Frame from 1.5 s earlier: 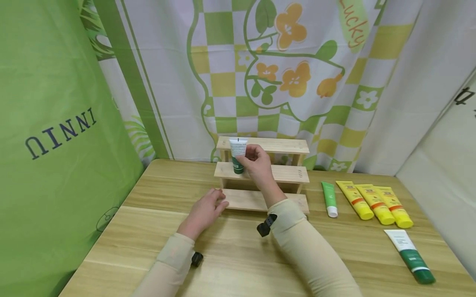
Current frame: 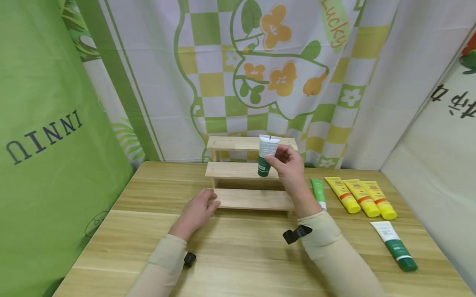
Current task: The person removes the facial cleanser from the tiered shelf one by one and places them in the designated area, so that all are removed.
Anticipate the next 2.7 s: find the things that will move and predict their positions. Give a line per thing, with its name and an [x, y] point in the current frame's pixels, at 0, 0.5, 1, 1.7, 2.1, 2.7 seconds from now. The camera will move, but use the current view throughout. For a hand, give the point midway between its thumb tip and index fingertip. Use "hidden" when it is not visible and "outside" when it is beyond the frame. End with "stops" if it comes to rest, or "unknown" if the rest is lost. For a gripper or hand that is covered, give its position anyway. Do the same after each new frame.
white and dark green facial cleanser tube: [266, 155] [300, 159] [328, 178] [338, 208] [342, 221] [343, 227]
right hand: [273, 153] [305, 158] [332, 176] [340, 200] [345, 213] [346, 217]

